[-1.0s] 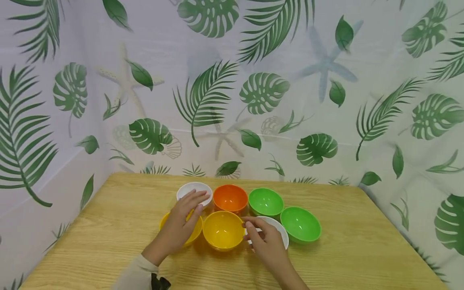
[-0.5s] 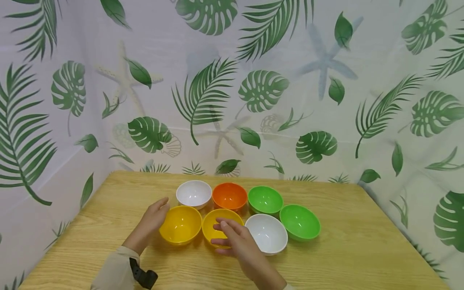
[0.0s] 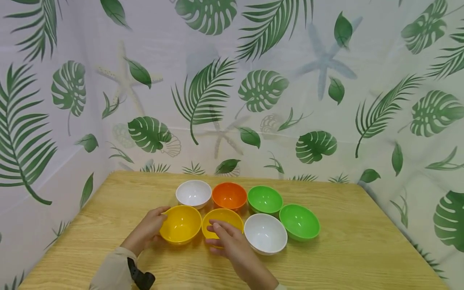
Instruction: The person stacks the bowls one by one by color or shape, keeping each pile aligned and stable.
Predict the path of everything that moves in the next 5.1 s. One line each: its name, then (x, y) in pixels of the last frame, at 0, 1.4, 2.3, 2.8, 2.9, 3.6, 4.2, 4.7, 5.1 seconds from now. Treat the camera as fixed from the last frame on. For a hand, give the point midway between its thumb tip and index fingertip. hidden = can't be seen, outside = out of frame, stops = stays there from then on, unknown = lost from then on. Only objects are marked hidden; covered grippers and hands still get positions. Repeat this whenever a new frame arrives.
yellow plastic bowl: (181, 225) (183, 219) (189, 214) (193, 215) (195, 216) (200, 214) (207, 213) (218, 216) (226, 223)
left hand: (182, 206) (181, 204) (188, 200) (192, 202) (192, 203) (199, 207) (203, 207) (211, 211) (218, 214)
right hand: (221, 215) (217, 216) (213, 212) (216, 211) (217, 211) (223, 210) (228, 209) (240, 212) (248, 220)

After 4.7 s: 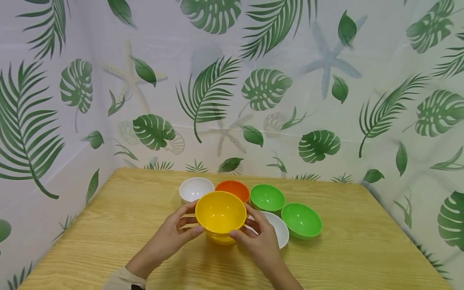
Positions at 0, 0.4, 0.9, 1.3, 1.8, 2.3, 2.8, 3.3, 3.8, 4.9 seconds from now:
yellow plastic bowl: (220, 213) (228, 220) (237, 227) (242, 232) (248, 242) (251, 252) (250, 263) (246, 267) stops
left hand: (214, 208) (221, 211) (230, 218) (233, 220) (240, 230) (241, 240) (241, 252) (238, 258) stops
right hand: (243, 209) (250, 217) (257, 221) (263, 226) (271, 235) (273, 244) (271, 254) (267, 258) stops

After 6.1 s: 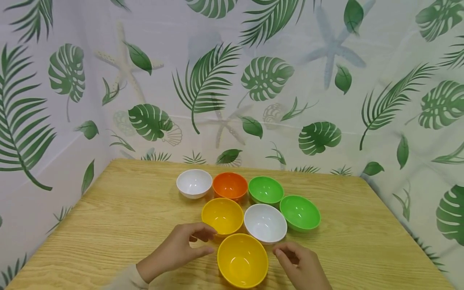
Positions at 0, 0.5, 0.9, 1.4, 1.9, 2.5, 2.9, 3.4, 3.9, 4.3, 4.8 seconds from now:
yellow plastic bowl: (223, 217) (223, 217) (223, 217) (223, 217) (223, 217) (223, 217) (223, 217) (223, 215) (222, 212) (223, 209) (225, 207)
left hand: (226, 232) (217, 209) (220, 201) (217, 190) (216, 196) (217, 201) (217, 201) (217, 200) (215, 198) (216, 195) (217, 192)
right hand: (276, 240) (275, 222) (273, 214) (268, 209) (267, 205) (263, 205) (259, 206) (256, 207) (259, 207) (257, 207) (255, 205)

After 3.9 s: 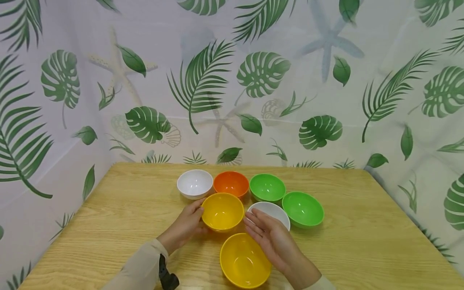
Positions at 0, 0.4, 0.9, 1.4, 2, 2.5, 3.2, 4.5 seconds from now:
yellow plastic bowl: (223, 212) (223, 210) (224, 207) (229, 206) (232, 207) (235, 208) (236, 210) (249, 223)
left hand: (215, 198) (217, 195) (217, 192) (221, 191) (220, 192) (227, 199) (227, 201) (240, 212)
right hand: (260, 205) (258, 205) (255, 204) (252, 205) (254, 203) (259, 202) (258, 207) (273, 217)

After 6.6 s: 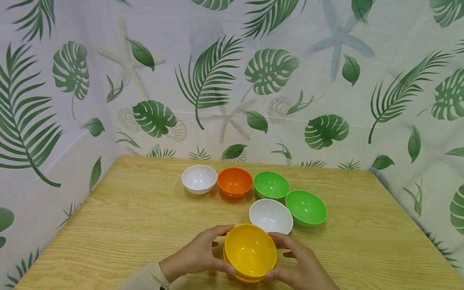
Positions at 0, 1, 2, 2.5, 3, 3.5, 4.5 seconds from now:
yellow plastic bowl: (251, 251) (249, 253) (248, 252) (243, 258) stops
left hand: (243, 236) (242, 237) (241, 237) (238, 225) (223, 213) (215, 195) (190, 168)
right hand: (269, 243) (268, 244) (269, 238) (271, 230) (267, 219) (244, 201) unknown

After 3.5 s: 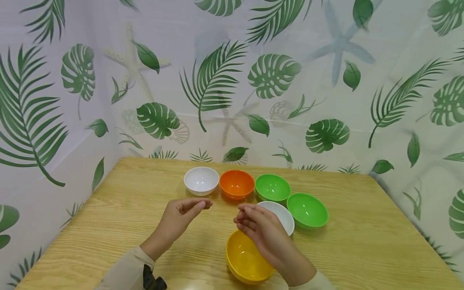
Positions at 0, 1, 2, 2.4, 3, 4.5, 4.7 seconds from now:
left hand: (217, 196) (193, 170) (196, 179) (198, 179) (200, 180) (205, 183) (206, 183)

